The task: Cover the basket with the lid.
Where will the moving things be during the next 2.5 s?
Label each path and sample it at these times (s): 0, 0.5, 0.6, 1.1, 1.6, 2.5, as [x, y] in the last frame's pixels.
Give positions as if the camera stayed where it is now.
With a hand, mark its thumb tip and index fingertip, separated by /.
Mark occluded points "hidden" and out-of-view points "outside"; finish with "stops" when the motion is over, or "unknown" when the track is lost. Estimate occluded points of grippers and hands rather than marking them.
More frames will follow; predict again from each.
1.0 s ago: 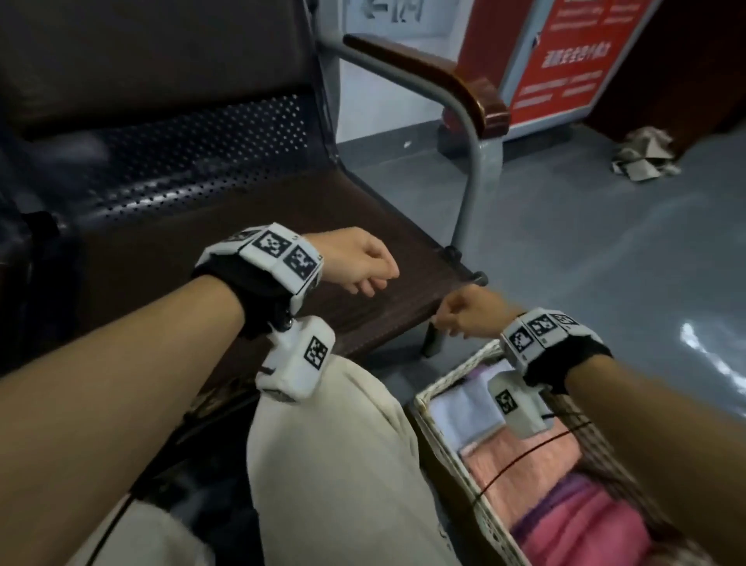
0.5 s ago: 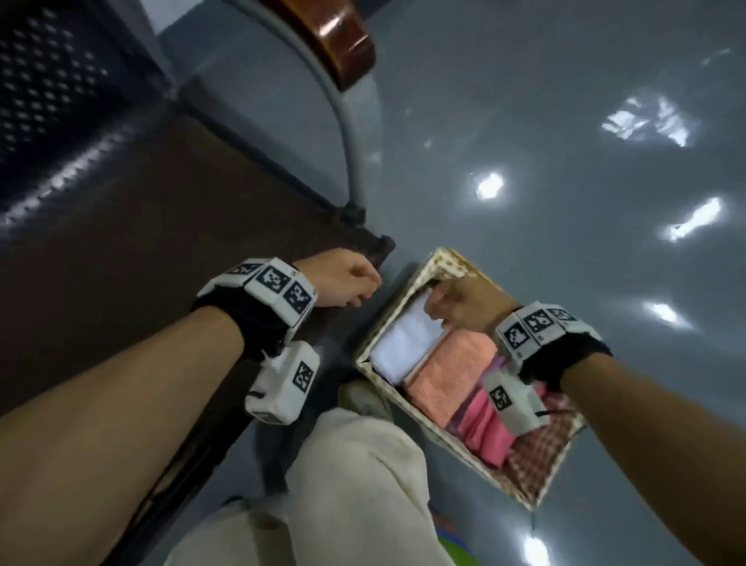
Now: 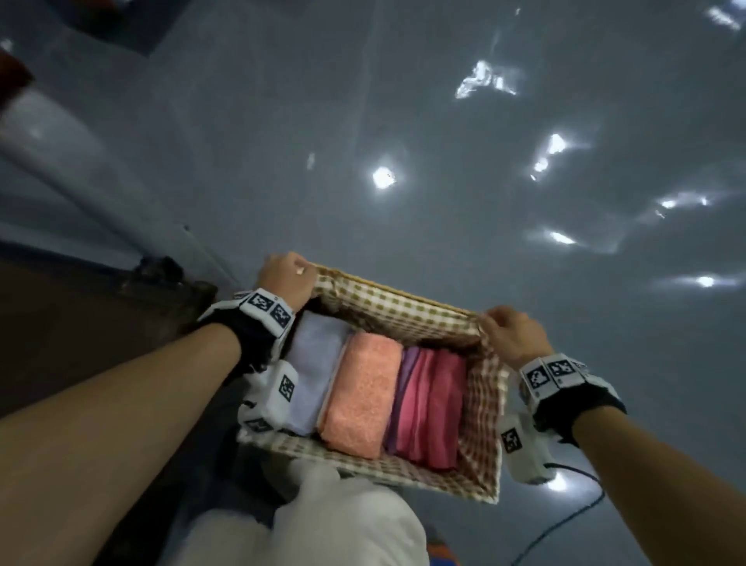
woven wicker lid: [396, 292] [412, 294] [410, 288] [440, 213] [417, 358] [390, 377]
left hand: [310, 267]/[306, 269] [322, 257]/[308, 262] [320, 258]/[303, 252] [315, 234]/[313, 227] [262, 317]/[279, 319] [285, 409]/[279, 367]
right hand: [482, 317]/[486, 323] [499, 319]/[502, 331] [498, 321]/[499, 326] [543, 291]/[530, 298] [575, 389]/[551, 383] [483, 448]/[503, 427]

